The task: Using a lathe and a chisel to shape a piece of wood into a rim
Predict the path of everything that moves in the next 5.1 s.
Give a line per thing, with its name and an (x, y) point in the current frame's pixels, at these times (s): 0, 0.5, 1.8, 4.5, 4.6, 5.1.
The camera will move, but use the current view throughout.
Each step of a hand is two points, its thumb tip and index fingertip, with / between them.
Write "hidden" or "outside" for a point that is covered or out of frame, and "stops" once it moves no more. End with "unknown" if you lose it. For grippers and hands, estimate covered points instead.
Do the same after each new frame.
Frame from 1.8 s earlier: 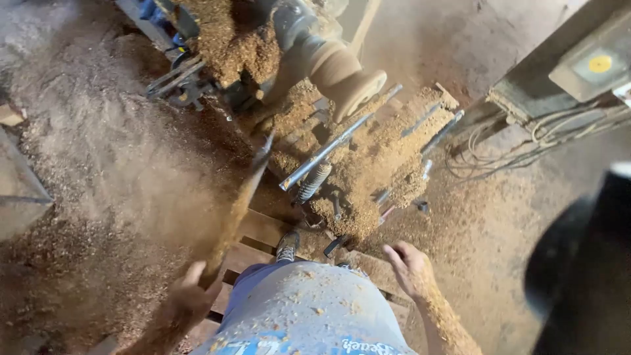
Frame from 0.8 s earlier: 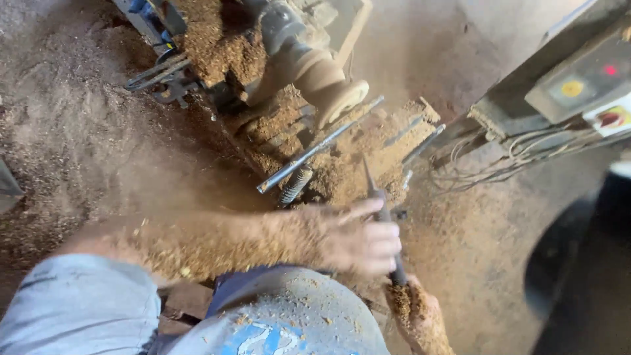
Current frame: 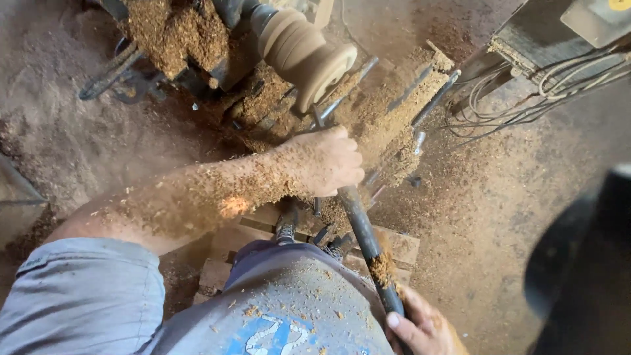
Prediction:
left hand: (345, 185)/(341, 178) (345, 179)/(346, 167) (344, 163)/(348, 162) (338, 179)/(351, 171) stops
right hand: (391, 318)/(387, 287) (391, 321)/(396, 288) (387, 321)/(395, 289) (392, 329)/(398, 299) stops

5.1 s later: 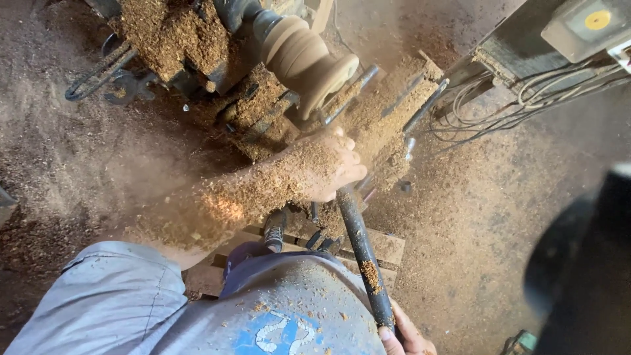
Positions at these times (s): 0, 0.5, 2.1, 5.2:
long dark-handled turning chisel: (358, 234) (353, 230) (353, 223) (347, 225)
left hand: (332, 187)/(348, 176) (303, 145)/(314, 137) (316, 128)/(327, 119) (313, 116)/(318, 121)
right hand: (382, 327)/(389, 299) (379, 322)/(386, 297) (376, 313)/(381, 287) (369, 323)/(377, 293)

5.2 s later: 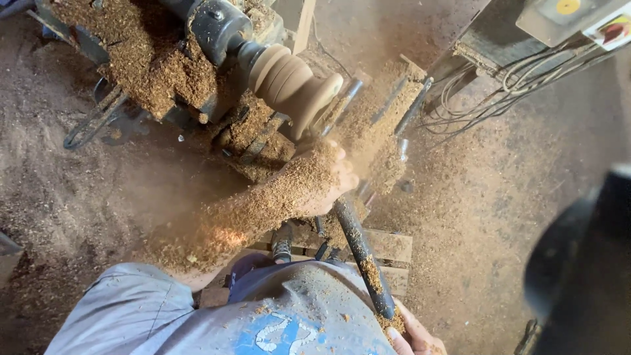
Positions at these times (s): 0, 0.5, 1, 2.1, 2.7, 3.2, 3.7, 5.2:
long dark-handled turning chisel: (356, 238) (354, 235) (347, 252) (343, 263) (344, 261) (343, 260) (339, 251) (339, 256)
left hand: (311, 140)/(317, 146) (306, 142)/(324, 145) (328, 198)/(337, 192) (359, 220)/(337, 200) (343, 213)/(327, 199) (336, 200)/(318, 196) (336, 184)/(329, 185) (326, 201)/(327, 191)
right hand: (389, 329)/(393, 298) (386, 326)/(390, 295) (371, 349)/(376, 316) (359, 353)/(362, 316) (360, 348)/(365, 314) (353, 345)/(359, 309) (353, 338)/(360, 306) (354, 349)/(360, 313)

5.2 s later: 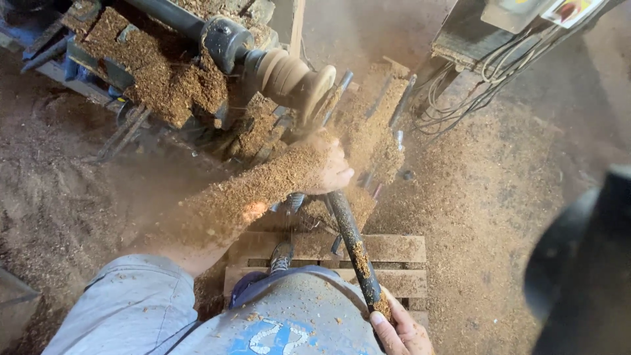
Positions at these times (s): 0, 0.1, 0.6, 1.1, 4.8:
left hand: (331, 182)/(330, 173) (330, 181)/(331, 170) (331, 169)/(332, 166) (341, 164)/(332, 167) (302, 117)/(293, 133)

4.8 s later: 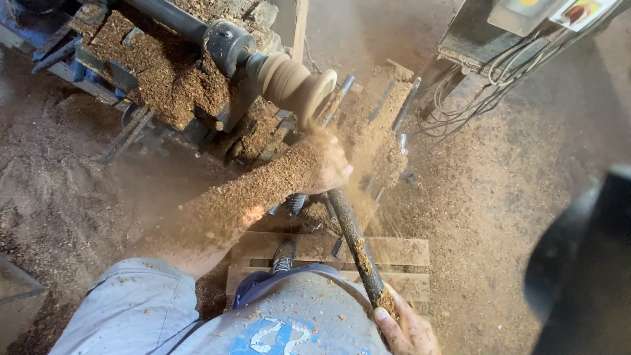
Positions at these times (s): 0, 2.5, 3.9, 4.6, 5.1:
left hand: (306, 119)/(297, 136) (338, 164)/(347, 160) (345, 162)/(351, 159) (364, 186)/(350, 175) (346, 227)/(348, 180)

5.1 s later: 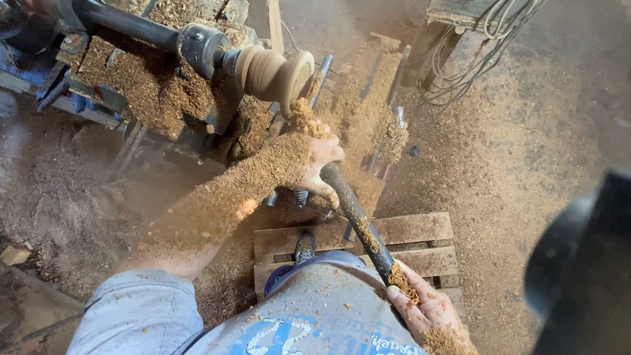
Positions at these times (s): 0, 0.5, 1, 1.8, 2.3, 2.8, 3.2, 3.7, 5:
long dark-handled turning chisel: (350, 205) (351, 205) (353, 200) (353, 201) (351, 196) (353, 193) (360, 188) (350, 192) (356, 194)
left hand: (336, 208)/(335, 161) (320, 161)/(322, 161) (321, 154)/(324, 154) (322, 164)/(329, 159) (319, 148)/(323, 146) (297, 141)/(300, 135) (295, 110)/(302, 107) (344, 91)/(355, 98) (326, 153)/(332, 158)
right hand: (392, 289)/(395, 258) (390, 288)/(391, 256) (394, 281)/(396, 252) (399, 285)/(398, 254) (388, 273)/(390, 246) unknown

